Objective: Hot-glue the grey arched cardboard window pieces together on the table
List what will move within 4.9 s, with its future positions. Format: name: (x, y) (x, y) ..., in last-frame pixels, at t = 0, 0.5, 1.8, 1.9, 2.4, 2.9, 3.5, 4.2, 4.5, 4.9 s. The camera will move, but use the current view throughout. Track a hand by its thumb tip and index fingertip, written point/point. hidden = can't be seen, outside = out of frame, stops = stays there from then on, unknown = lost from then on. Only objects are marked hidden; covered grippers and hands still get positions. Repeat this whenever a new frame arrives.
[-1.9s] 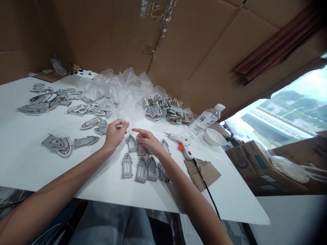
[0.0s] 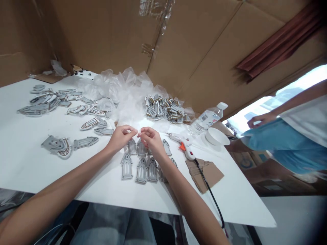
left hand: (140, 130)/(138, 136) (139, 131)/(137, 135) (132, 126)/(131, 129) (132, 126)/(131, 129) (134, 127)/(133, 131) (141, 132)/(140, 138) (135, 129)/(134, 132) (140, 133)/(138, 137) (147, 145)/(146, 150) (146, 141)/(142, 145)
right hand: (139, 133)/(141, 131) (141, 132)/(140, 133) (127, 163)/(126, 161) (127, 164)/(126, 162) (133, 149)/(135, 149) (142, 131)/(141, 132) (145, 167)/(143, 166) (143, 163)/(143, 162) (150, 147)/(151, 145) (157, 162)/(155, 163)

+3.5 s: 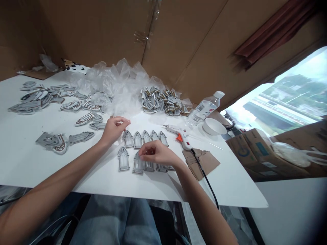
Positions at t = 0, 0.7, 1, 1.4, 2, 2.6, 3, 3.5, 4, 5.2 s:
left hand: (131, 121)/(130, 125) (136, 125)/(134, 130) (143, 137)/(142, 142) (141, 133)/(138, 137) (142, 135)/(139, 138) (142, 135)/(139, 139) (145, 147)/(142, 150) (145, 150)/(140, 153) (145, 145)/(139, 149) (146, 149)/(140, 153)
right hand: (142, 158)/(139, 158) (139, 154)/(140, 154) (146, 138)/(147, 137) (153, 153)/(151, 154) (153, 158)/(147, 159) (152, 159)/(146, 161) (149, 143)/(148, 139) (147, 143)/(149, 146) (157, 128)/(157, 122) (155, 154)/(147, 148)

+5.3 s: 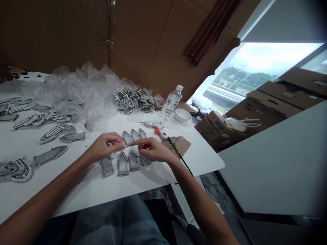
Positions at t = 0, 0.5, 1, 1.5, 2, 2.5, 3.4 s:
left hand: (125, 145)/(122, 149) (123, 142)/(121, 146) (122, 141)/(119, 145) (123, 141)/(120, 145) (123, 141)/(120, 145) (123, 142)/(120, 146) (123, 136)/(119, 142)
right hand: (142, 151)/(132, 148) (152, 152)/(148, 144) (150, 152)/(147, 152) (147, 154)/(143, 153) (146, 156)/(142, 155) (150, 156)/(145, 154) (181, 112)/(184, 111)

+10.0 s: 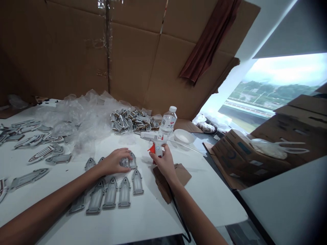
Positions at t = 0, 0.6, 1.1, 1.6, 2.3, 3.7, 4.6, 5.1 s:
white hot glue gun: (155, 140) (146, 150) (140, 155) stops
grey arched cardboard window piece: (132, 161) (111, 161) (112, 164) (112, 164) (112, 164) (108, 153) stops
left hand: (129, 169)/(133, 162) (106, 169)/(106, 147) (109, 173)/(105, 149) (110, 173)/(106, 151) (110, 174)/(106, 151) (106, 161)/(102, 149) (106, 163)/(105, 155) (105, 161)/(103, 153)
right hand: (151, 152)/(158, 147) (139, 159)/(148, 158) (135, 166)/(144, 162) (138, 166)/(143, 164) (137, 163)/(145, 163) (137, 165)/(144, 163) (142, 167)/(145, 164) (139, 164)/(145, 162)

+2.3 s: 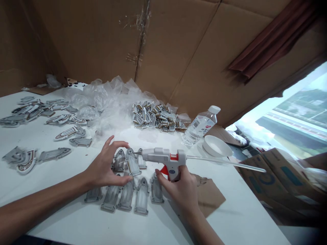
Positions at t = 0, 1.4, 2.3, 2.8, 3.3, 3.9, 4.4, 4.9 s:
white hot glue gun: (168, 159) (164, 158) (164, 159) (166, 159) (167, 158) (177, 153) (186, 151) (190, 151)
grey arched cardboard window piece: (133, 163) (129, 149) (130, 152) (130, 151) (129, 149) (124, 143) (147, 156) (154, 165)
left hand: (129, 174)/(129, 147) (127, 158)/(125, 145) (126, 160)/(128, 152) (125, 158)/(127, 149) (125, 157)/(126, 146) (125, 151)/(121, 134) (146, 164)/(144, 146) (147, 175)/(152, 152)
right hand: (161, 169)/(171, 171) (160, 170)/(169, 171) (165, 173)/(168, 171) (162, 170)/(170, 169) (162, 170)/(170, 170) (168, 164)/(179, 167) (177, 160)/(185, 163) (181, 160)/(187, 160)

